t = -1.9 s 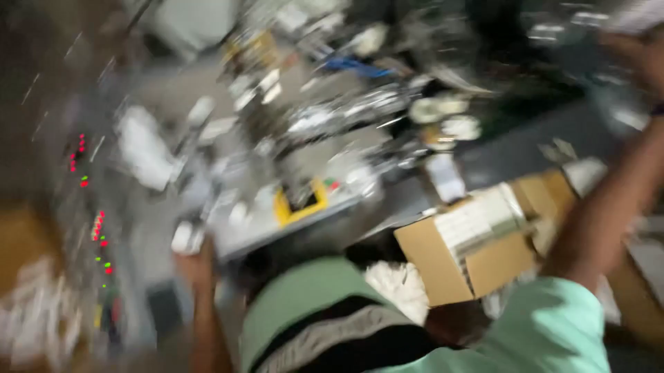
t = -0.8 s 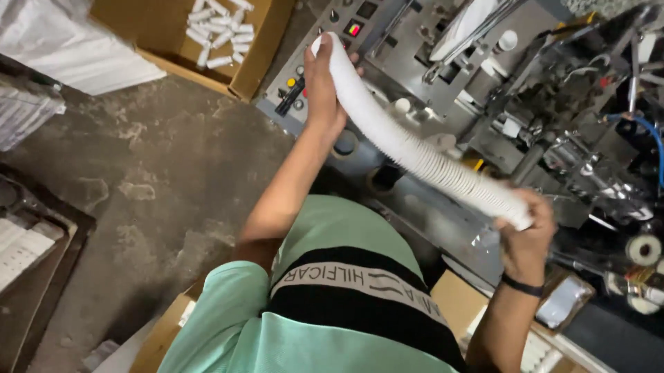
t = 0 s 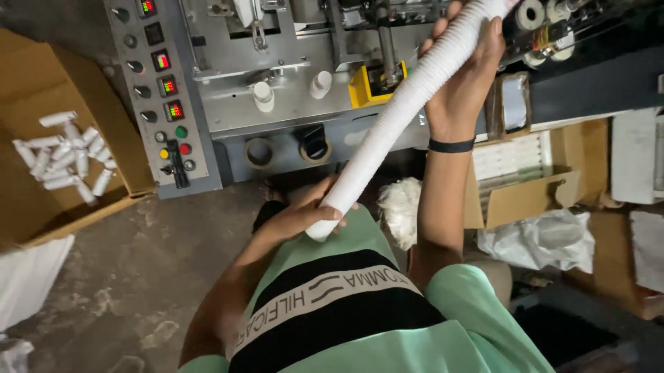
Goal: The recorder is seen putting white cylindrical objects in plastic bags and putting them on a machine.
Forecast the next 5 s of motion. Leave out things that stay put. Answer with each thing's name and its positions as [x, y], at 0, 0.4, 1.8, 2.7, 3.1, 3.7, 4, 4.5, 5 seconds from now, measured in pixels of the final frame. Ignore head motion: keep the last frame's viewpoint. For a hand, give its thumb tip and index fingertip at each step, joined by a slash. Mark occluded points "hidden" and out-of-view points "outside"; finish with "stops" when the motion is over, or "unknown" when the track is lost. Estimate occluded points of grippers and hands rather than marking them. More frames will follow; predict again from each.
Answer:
long stack of white paper cups: [405, 109] [386, 114] [228, 157] [221, 170] [280, 136] [245, 176] [240, 173] [246, 171] [266, 168]
short stack of white paper cups: [321, 84] [321, 84] [321, 84] [321, 84] [321, 84] [321, 84] [321, 84] [283, 76] [309, 79]
short stack of white paper cups: hidden hidden [306, 74] [233, 103] [207, 110] stops
short stack of white paper cups: hidden hidden hidden hidden hidden [259, 95] [249, 91] [244, 99] [244, 99]
left hand: [340, 214]/[350, 181] [320, 183]/[362, 184] [199, 119]/[205, 95] [179, 134]/[183, 113] [271, 147]/[282, 131] [229, 153]/[237, 145] [225, 152]/[233, 145] [239, 152]/[238, 140] [260, 155]/[264, 140]
right hand: [504, 26]/[469, 7] [465, 36]/[429, 14] [294, 89]/[310, 60] [248, 89]/[251, 67] [280, 51]/[268, 54] [268, 94]/[280, 60] [261, 94]/[267, 60] [286, 79]/[291, 48] [309, 80]/[309, 70]

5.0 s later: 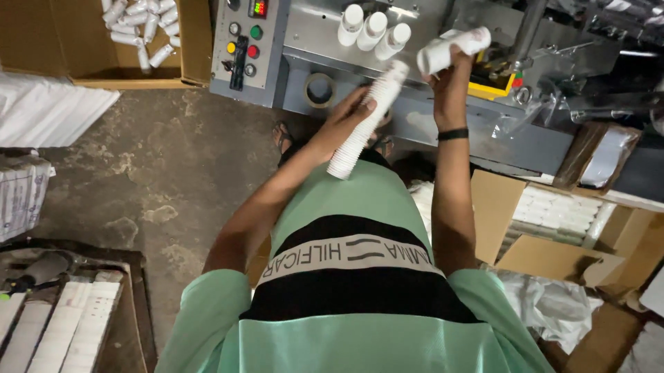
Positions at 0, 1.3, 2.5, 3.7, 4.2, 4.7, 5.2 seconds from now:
long stack of white paper cups: [367, 119] [345, 123] [355, 120] [403, 108] [378, 121] stops
short stack of white paper cups: [453, 50] [419, 46] [414, 49] hidden hidden hidden hidden
left hand: [373, 104]/[377, 91] [343, 117]/[343, 92] [348, 132]/[351, 105] [374, 113]/[379, 112] [385, 121]/[379, 109] [388, 118]/[382, 107] [392, 121]/[384, 111]
right hand: [448, 51]/[451, 41] [422, 48]/[442, 28] [401, 61]/[427, 29] [386, 127]/[398, 97] [446, 82]/[483, 65] unknown

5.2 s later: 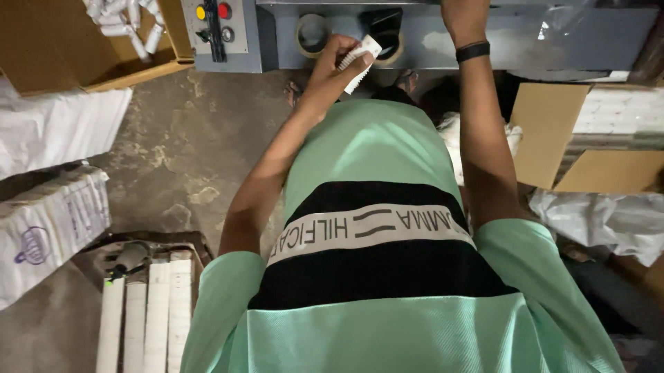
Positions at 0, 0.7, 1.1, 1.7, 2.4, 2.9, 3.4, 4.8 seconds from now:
long stack of white paper cups: [360, 62] [408, 59] [469, 43] [433, 32] stops
clear plastic bag: hidden hidden hidden outside [574, 17] [573, 49] [469, 53] [425, 57]
left hand: [368, 60]/[361, 50] [383, 27]/[397, 37] [387, 73]/[386, 71] [394, 89]/[390, 89] [561, 40]/outside [526, 50]/[529, 34] [483, 29]/[479, 31] [440, 49]/[431, 34]

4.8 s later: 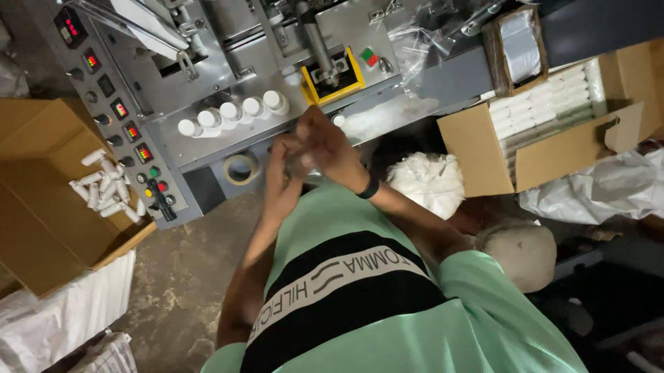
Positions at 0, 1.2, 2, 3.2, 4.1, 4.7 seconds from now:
short stack of white paper cups: [275, 103] [275, 103] [275, 103] [278, 96] [233, 141] [233, 141]
clear plastic bag: [303, 166] [154, 201] [297, 136] [296, 94] [235, 165] [216, 220]
left hand: [309, 157]/[299, 149] [175, 192]/[177, 189] [303, 169]/[300, 162] [294, 110]/[282, 99] [234, 184]/[228, 179] [236, 224]/[231, 219]
right hand: [298, 137]/[304, 128] [303, 154]/[305, 147] [314, 172]/[313, 164] [305, 91]/[301, 78] [313, 125]/[309, 114] [339, 128]/[341, 107]

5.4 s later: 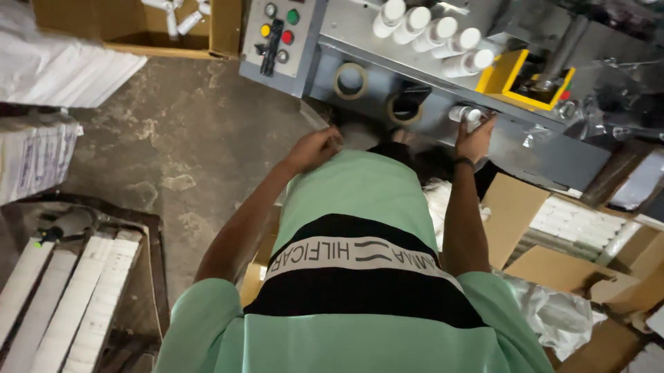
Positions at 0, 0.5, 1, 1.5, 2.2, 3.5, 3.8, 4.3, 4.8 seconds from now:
long stack of white paper cups: [466, 115] [437, 117] hidden hidden hidden hidden hidden [457, 120] [457, 120]
short stack of white paper cups: [469, 63] [469, 63] [499, 82] [473, 81] [477, 89] [488, 88] [473, 88] [472, 85] [471, 81]
clear plastic bag: [324, 121] [333, 119] [361, 131] [364, 125] [362, 125] [359, 127] [362, 127] hidden hidden
left hand: [338, 150]/[339, 142] [347, 147]/[350, 134] [356, 138]/[354, 129] [357, 133]/[358, 122] [358, 133]/[359, 122] [354, 136]/[355, 125] [356, 137]/[356, 125] [400, 89]/[442, 74] [406, 79]/[450, 68]
right hand: [461, 116]/[497, 109] [430, 124]/[451, 115] [450, 95]/[495, 78] [447, 87]/[478, 73] [449, 91]/[478, 80] [463, 90]/[493, 79] [447, 93]/[476, 78] [444, 88]/[477, 72] [448, 83]/[476, 69]

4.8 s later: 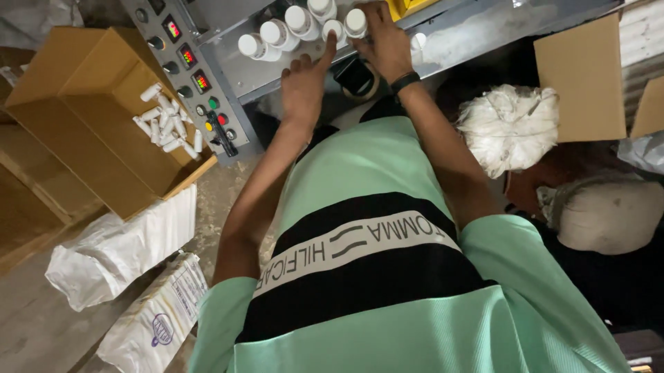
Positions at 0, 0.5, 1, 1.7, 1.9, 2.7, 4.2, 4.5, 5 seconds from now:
short stack of white paper cups: [255, 48] [255, 48] [255, 48] [255, 48] [255, 48] [255, 48] [246, 59] [229, 60] [227, 67]
short stack of white paper cups: [356, 23] [379, 5] [334, 23] [289, 42] [289, 42] [316, 43] outside stops
clear plastic bag: hidden hidden [298, 107] [267, 108] [287, 121] [354, 2] [327, 30] [264, 62] [237, 47]
left hand: [311, 70]/[330, 30] [321, 70]/[310, 33] [303, 100]/[297, 89] [254, 102]/[254, 101] [289, 122]/[291, 120] [332, 64]/[307, 47] [268, 61]/[240, 58] [258, 92]/[224, 83] [235, 82]/[225, 62]
right hand: [349, 38]/[358, 5] [363, 23]/outside [331, 51]/[347, 9] [285, 126]/[290, 126] [290, 135]/[296, 126] [347, 24]/[348, 15] [331, 54]/[335, 50] [279, 79]/[278, 70] [261, 61]/[257, 54]

